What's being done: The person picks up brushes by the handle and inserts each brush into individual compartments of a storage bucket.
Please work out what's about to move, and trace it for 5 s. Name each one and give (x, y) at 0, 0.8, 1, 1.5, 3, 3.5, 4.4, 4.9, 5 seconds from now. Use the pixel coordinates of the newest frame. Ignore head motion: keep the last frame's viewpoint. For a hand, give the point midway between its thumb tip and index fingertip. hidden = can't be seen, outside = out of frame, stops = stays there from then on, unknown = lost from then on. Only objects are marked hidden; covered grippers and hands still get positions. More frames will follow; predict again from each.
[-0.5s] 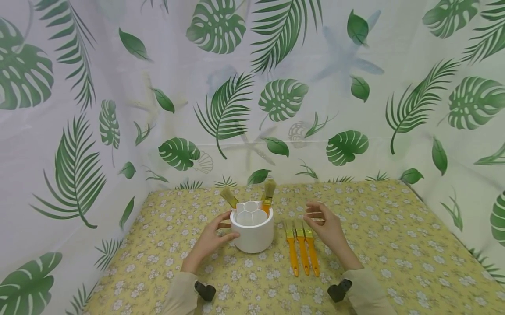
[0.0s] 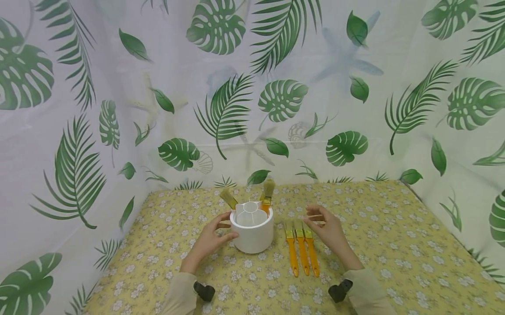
right hand: (308, 209) (310, 213) (310, 214) (311, 216) (313, 228) stops

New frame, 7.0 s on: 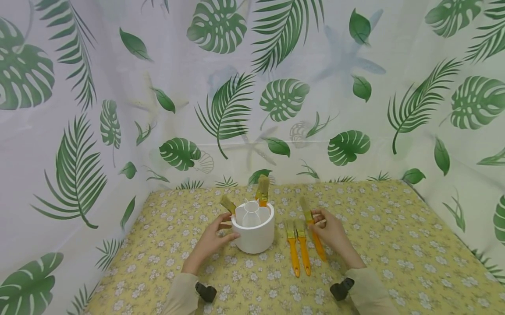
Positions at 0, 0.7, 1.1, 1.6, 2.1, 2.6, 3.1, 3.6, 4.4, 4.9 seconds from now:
orange-handled paintbrush: (312, 229) (305, 218) (303, 215) (299, 212) (296, 207) (294, 202) (293, 199) (290, 196) (287, 191) (283, 190)
right hand: (312, 213) (308, 207) (306, 206) (303, 202) (300, 198) (298, 194) (297, 192) (296, 189) (292, 185) (288, 185)

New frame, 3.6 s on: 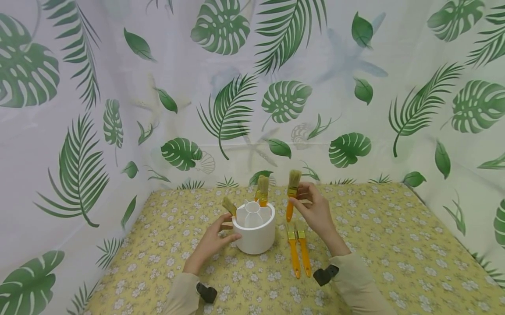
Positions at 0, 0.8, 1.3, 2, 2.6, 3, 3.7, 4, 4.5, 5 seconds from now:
orange-handled paintbrush: (291, 197) (288, 192) (284, 191) (282, 189) (279, 191) (277, 194) (275, 198) (274, 199) stops
right hand: (297, 190) (294, 186) (290, 186) (287, 184) (284, 187) (283, 190) (282, 193) (281, 194) stops

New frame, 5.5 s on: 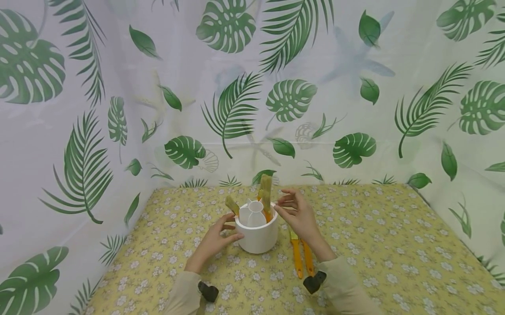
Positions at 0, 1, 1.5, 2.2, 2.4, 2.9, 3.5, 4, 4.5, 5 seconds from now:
right hand: (283, 196) (293, 199) (298, 201) (302, 202) (304, 202) (308, 201) (311, 202) (309, 206) (309, 209) (308, 213)

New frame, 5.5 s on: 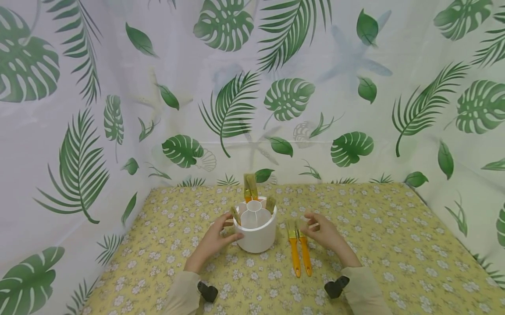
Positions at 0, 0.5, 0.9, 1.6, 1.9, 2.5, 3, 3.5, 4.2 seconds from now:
right hand: (307, 217) (308, 220) (309, 223) (308, 228) (307, 229) (307, 231) (307, 231) (307, 230) (308, 227)

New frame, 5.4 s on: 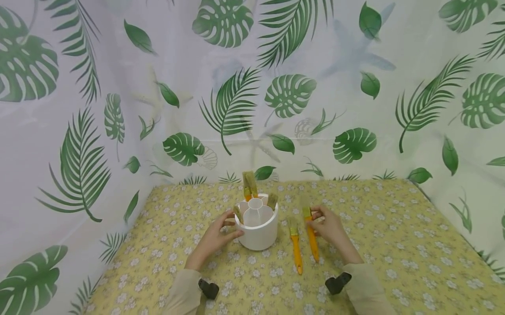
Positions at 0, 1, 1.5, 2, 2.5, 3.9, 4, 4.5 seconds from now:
orange-handled paintbrush: (310, 228) (307, 214) (305, 209) (302, 205) (300, 203) (296, 197) (296, 196) (294, 193)
right hand: (311, 210) (310, 201) (308, 198) (305, 196) (304, 195) (300, 191) stops

